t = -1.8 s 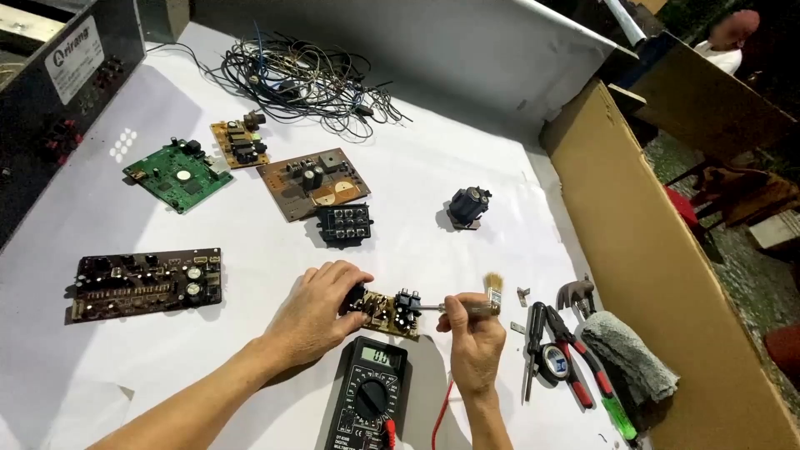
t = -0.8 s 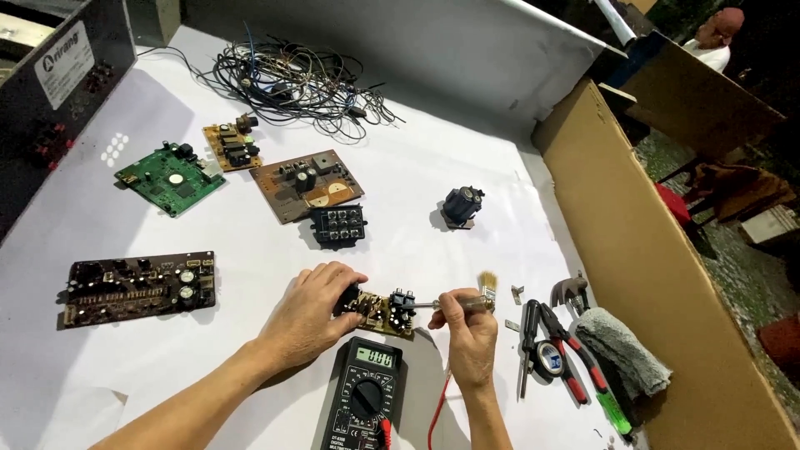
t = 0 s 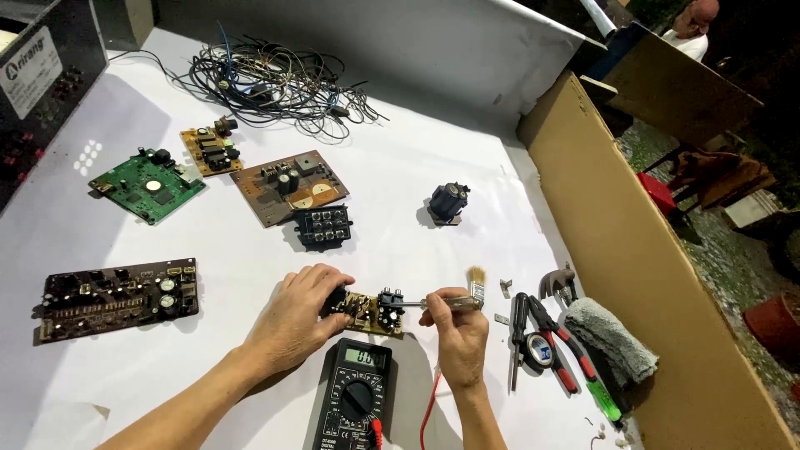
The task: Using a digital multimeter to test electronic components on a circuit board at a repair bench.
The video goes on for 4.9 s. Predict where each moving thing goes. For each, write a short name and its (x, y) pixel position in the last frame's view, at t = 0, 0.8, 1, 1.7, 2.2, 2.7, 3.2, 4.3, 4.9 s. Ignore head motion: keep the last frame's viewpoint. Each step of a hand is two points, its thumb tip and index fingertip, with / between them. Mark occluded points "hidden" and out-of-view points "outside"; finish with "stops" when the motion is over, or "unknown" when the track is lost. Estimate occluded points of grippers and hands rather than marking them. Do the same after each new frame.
clear-handled tester screwdriver: (441, 304) (446, 305) (442, 309) (430, 315) (424, 317) (428, 315) (432, 313) (432, 312) (442, 311)
right hand: (433, 297)/(428, 303) (441, 299)/(436, 301) (438, 302)/(433, 307) (416, 312)/(416, 313) (413, 311)/(417, 313) (419, 309)/(420, 314) (423, 307)/(423, 311) (424, 304)/(422, 309) (439, 305)/(434, 310)

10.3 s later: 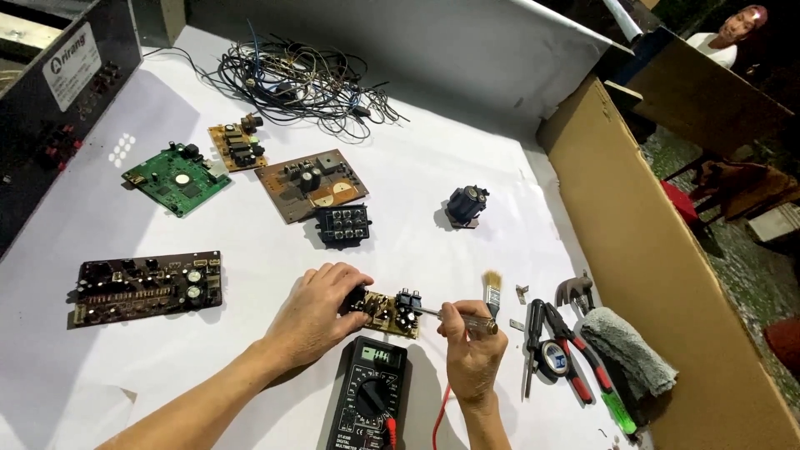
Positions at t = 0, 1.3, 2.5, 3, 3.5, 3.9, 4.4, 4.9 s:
right hand: (447, 309)/(446, 315) (447, 310)/(446, 319) (448, 310)/(446, 321) (448, 311)/(446, 320) (447, 311)/(445, 322) (447, 311)/(445, 323) (460, 312)/(457, 330) (461, 312)/(457, 329)

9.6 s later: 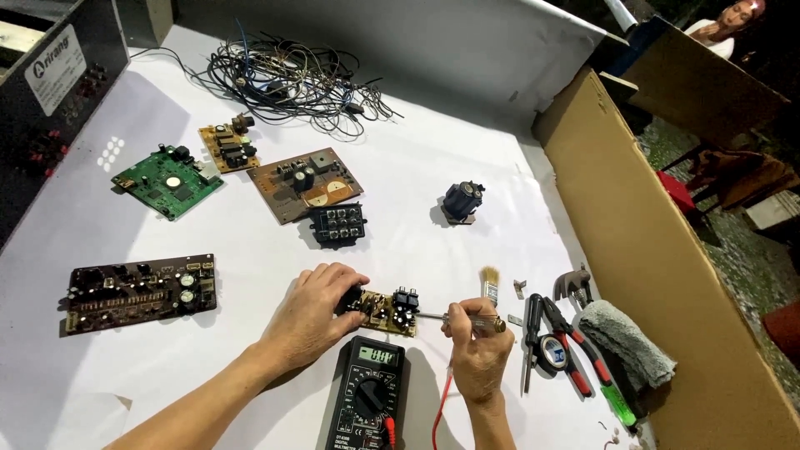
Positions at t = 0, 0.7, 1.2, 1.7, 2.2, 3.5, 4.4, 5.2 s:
right hand: (456, 307)/(452, 318) (461, 306)/(457, 322) (460, 305)/(455, 320) (456, 304)/(453, 323) (440, 308)/(451, 332) (441, 309)/(449, 333) (443, 309)/(448, 333) (451, 308)/(450, 324)

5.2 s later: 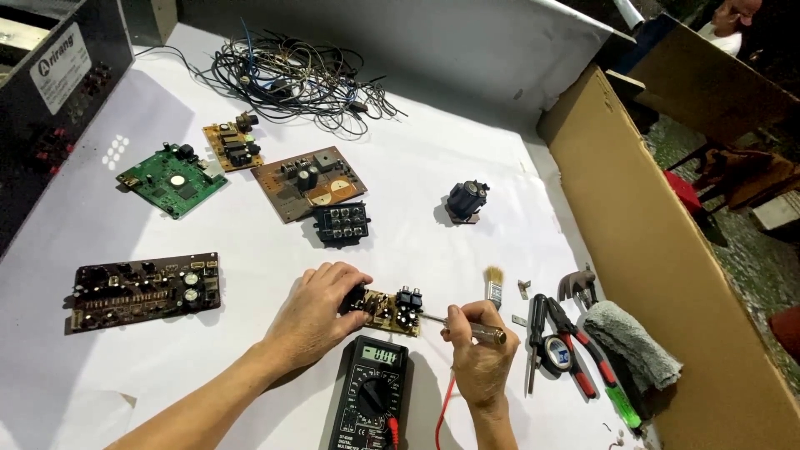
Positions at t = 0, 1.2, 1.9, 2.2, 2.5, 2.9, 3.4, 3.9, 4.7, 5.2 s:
right hand: (455, 309)/(454, 324) (458, 311)/(459, 328) (460, 310)/(459, 324) (462, 308)/(459, 321) (460, 308)/(460, 326) (475, 299)/(470, 313) (458, 302)/(455, 317) (448, 299)/(445, 315) (463, 300)/(459, 313) (457, 300)/(452, 317)

